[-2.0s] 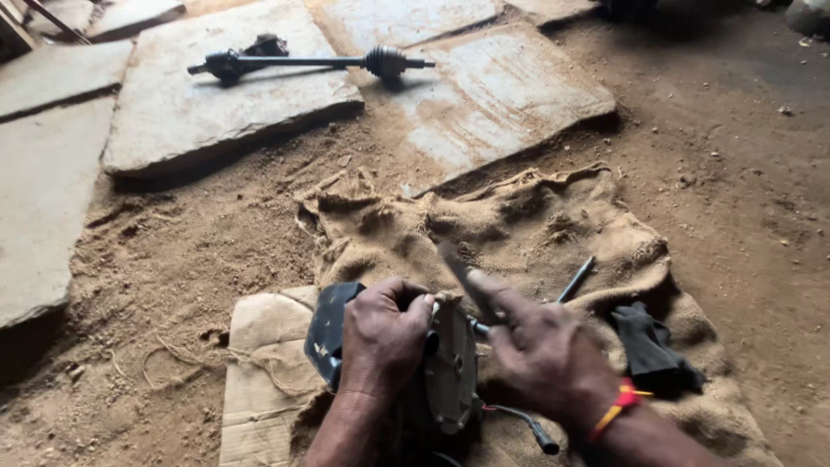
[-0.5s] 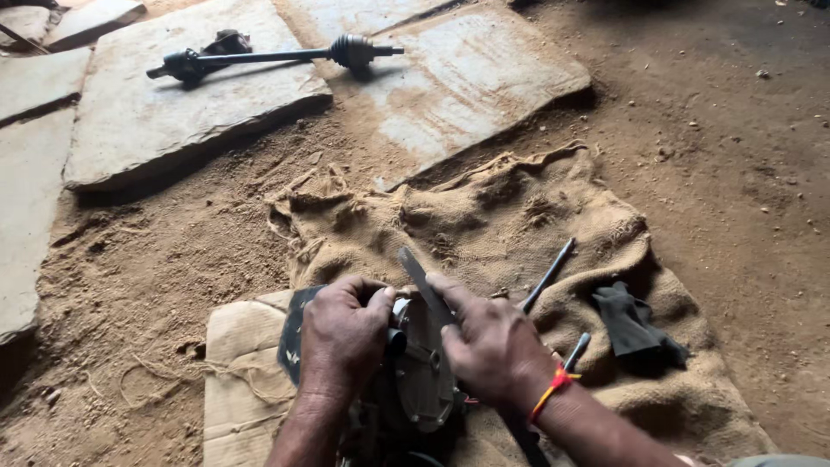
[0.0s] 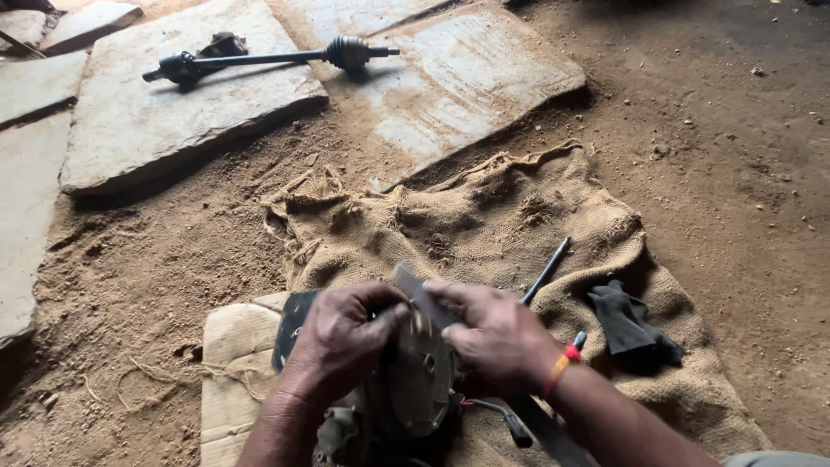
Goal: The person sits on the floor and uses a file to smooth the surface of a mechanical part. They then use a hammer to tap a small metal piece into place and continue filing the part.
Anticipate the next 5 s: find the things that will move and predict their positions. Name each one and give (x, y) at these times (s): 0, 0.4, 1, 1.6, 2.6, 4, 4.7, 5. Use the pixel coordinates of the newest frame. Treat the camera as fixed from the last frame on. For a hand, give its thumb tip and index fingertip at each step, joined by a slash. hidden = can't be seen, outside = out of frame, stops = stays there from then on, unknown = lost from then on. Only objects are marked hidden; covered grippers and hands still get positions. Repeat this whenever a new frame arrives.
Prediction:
flat metal file blade: (490, 367) (486, 345) (458, 363) (455, 371) (465, 366) (462, 361) (443, 356) (462, 361)
bent metal tube with brass fitting: (405, 306) (390, 298) (403, 302) (395, 310) hidden (390, 305) (375, 293) (370, 309)
left hand: (404, 307)/(406, 307) (393, 281)/(393, 287) (404, 294)/(399, 291) (404, 297)/(399, 296) (403, 295)/(398, 304) (399, 303)/(401, 297) (370, 285)/(372, 291) (368, 294)/(369, 300)
right hand: (451, 331)/(430, 294) (462, 312)/(456, 260) (441, 342)/(426, 277) (448, 357)/(429, 295) (442, 329)/(419, 274) (441, 326)/(426, 270) (436, 349)/(436, 279) (459, 347)/(456, 281)

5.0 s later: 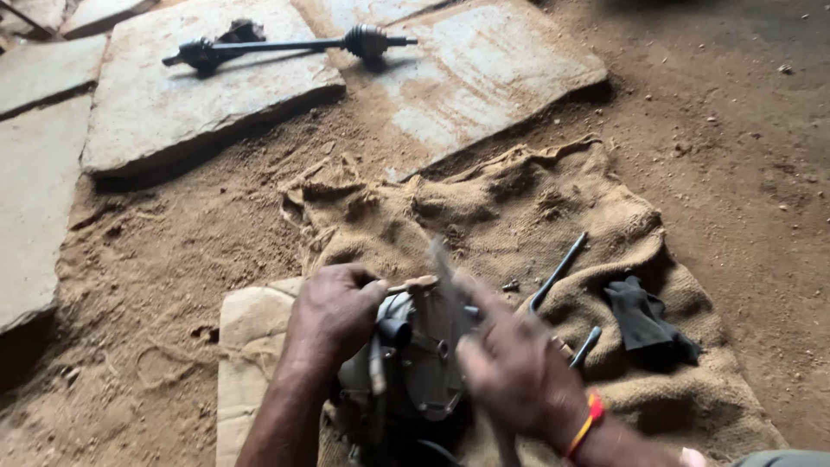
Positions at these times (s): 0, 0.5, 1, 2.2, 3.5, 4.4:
flat metal file blade: (473, 355) (457, 353) (468, 352) (495, 350) (474, 359) (475, 360)
bent metal tube with brass fitting: (381, 301) (387, 325) (396, 327) (407, 289) (379, 289) (335, 257)
left hand: (380, 286)/(381, 292) (392, 285)/(389, 288) (399, 280)/(397, 284) (404, 283)/(403, 288) (390, 368)/(392, 308) (353, 251)/(360, 271)
right hand: (471, 341)/(469, 275) (451, 333)/(436, 264) (453, 327)/(440, 262) (462, 318)/(444, 265) (445, 330)/(429, 282) (464, 344)/(441, 280)

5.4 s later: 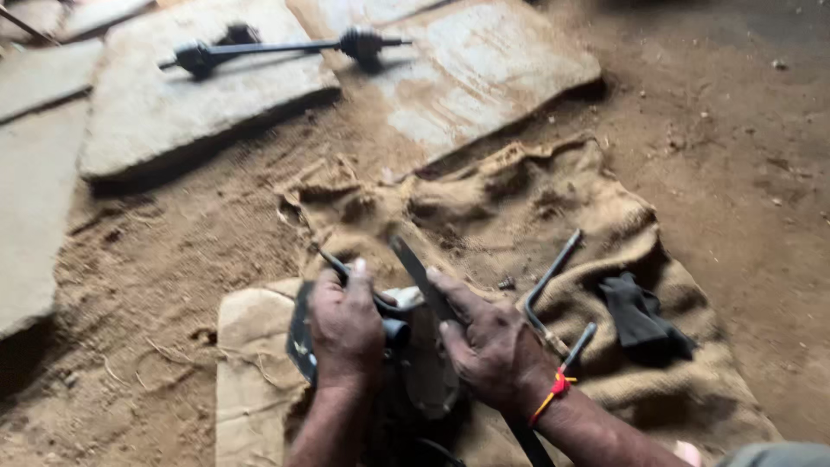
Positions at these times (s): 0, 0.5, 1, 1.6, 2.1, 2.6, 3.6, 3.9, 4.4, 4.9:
flat metal file blade: (467, 350) (468, 342) (452, 349) (453, 352) (460, 347) (475, 338) (471, 356) (477, 341) (460, 356) (449, 362)
bent metal tube with brass fitting: (363, 285) (367, 292) (362, 296) (365, 296) (380, 300) (399, 289) (408, 294) (402, 287) (392, 289) (401, 292)
left hand: (359, 264)/(370, 278) (358, 264)/(368, 280) (356, 271)/(366, 288) (377, 280)/(308, 263) (382, 287)/(368, 310) (402, 285)/(392, 294) (411, 290)/(388, 316) (404, 280)/(382, 300) (387, 282)/(375, 319) (398, 283)/(377, 313)
right hand: (447, 327)/(431, 269) (459, 323)/(452, 265) (444, 335)/(436, 275) (449, 346)/(432, 274) (453, 334)/(437, 277) (460, 315)/(450, 258) (459, 321)/(459, 268) (466, 310)/(464, 251) (453, 325)/(460, 254) (441, 351)/(456, 278)

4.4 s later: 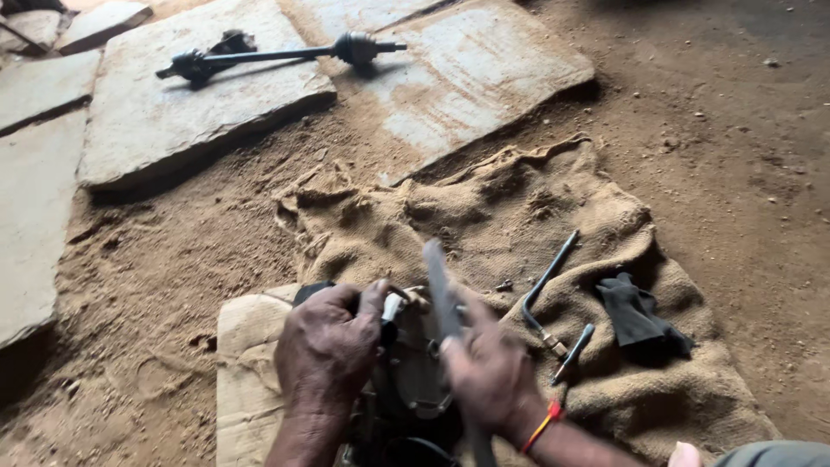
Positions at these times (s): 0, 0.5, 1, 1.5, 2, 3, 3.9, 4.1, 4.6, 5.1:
flat metal file blade: (458, 357) (447, 362) (452, 356) (450, 353) (458, 357) (525, 320) (428, 358) (450, 371) (445, 371) (429, 358)
bent metal tube with brass fitting: (389, 289) (399, 292) (382, 284) (381, 281) (410, 331) (343, 341) (367, 361) (357, 348) (385, 366) (381, 376)
round grey metal housing with black bracket: (394, 359) (396, 358) (393, 361) (391, 358) (409, 362) (399, 359) (352, 379) stops
left hand: (384, 282)/(372, 319) (395, 284)/(374, 313) (370, 285)/(366, 315) (380, 293)/(374, 279) (385, 359)/(405, 320) (345, 332)/(351, 330) (365, 339)/(359, 338) (358, 335)/(350, 341) (366, 341)/(364, 336) (369, 348)/(367, 330)
right hand: (451, 325)/(458, 254) (438, 351)/(454, 278) (440, 345)/(437, 271) (440, 342)/(437, 268) (446, 334)/(443, 272) (514, 268)/(508, 236) (406, 339)/(377, 290) (434, 361)/(397, 312) (433, 359)/(399, 309) (414, 338)/(382, 296)

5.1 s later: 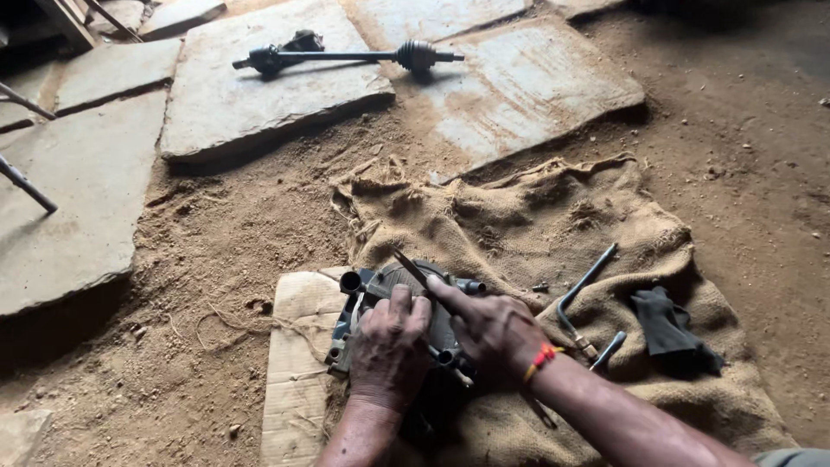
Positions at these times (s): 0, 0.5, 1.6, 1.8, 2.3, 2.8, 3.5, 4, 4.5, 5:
flat metal file blade: (472, 336) (473, 324) (457, 310) (477, 329) (498, 365) (461, 296) (440, 307) (443, 316) (489, 322) (463, 343)
bent metal tube with brass fitting: (428, 346) (429, 346) (381, 298) (391, 295) (380, 306) (360, 321) (358, 315) (362, 307) (398, 293) (392, 295)
left hand: (419, 321)/(418, 305) (437, 327)/(418, 303) (410, 301)/(397, 299) (415, 297)/(399, 296) (353, 266)/(360, 284) (330, 289)/(314, 285) (326, 289)/(262, 274) (401, 303)/(395, 293) (401, 297)/(392, 298) (402, 294)/(395, 296)
right hand: (459, 317)/(434, 277) (462, 308)/(430, 268) (447, 300)/(417, 267) (468, 327)/(446, 285) (491, 359)/(465, 313) (453, 296)/(435, 256) (440, 313)/(414, 274) (435, 310)/(415, 271) (474, 302)/(464, 261) (448, 349)/(426, 289)

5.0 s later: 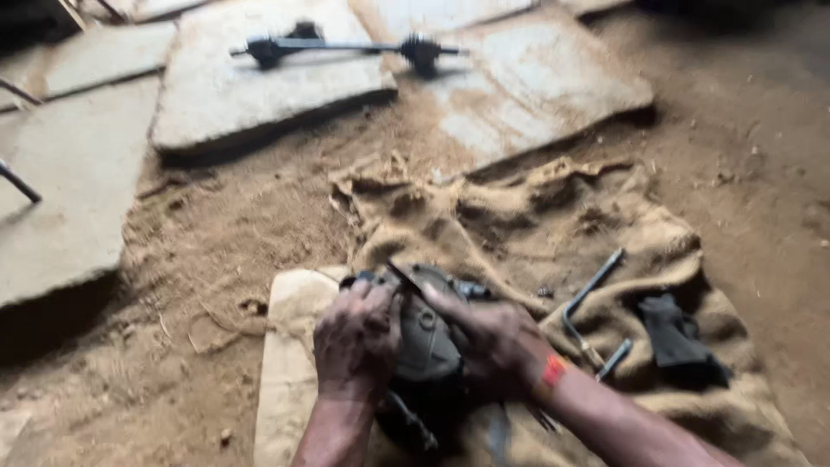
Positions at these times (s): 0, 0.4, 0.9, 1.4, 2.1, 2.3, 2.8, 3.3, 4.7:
flat metal file blade: (467, 344) (511, 332) (523, 337) (467, 326) (469, 342) (476, 338) (489, 341) (501, 331) (488, 346)
bent metal tube with brass fitting: (393, 293) (414, 290) (409, 295) (404, 300) (400, 289) (398, 284) (396, 285) (409, 299) (410, 297)
left hand: (403, 291)/(396, 294) (413, 291)/(406, 293) (415, 296)/(401, 308) (401, 295)/(391, 304) (401, 288)/(392, 292) (398, 286)/(394, 288) (407, 291)/(397, 296) (416, 306)/(402, 290) (421, 306)/(409, 298)
right hand: (451, 349)/(429, 288) (502, 321)/(492, 269) (504, 321)/(495, 273) (458, 316)/(437, 269) (462, 333)/(434, 288) (464, 324)/(447, 276) (484, 327)/(476, 289) (481, 317)/(472, 294) (449, 320)/(437, 303)

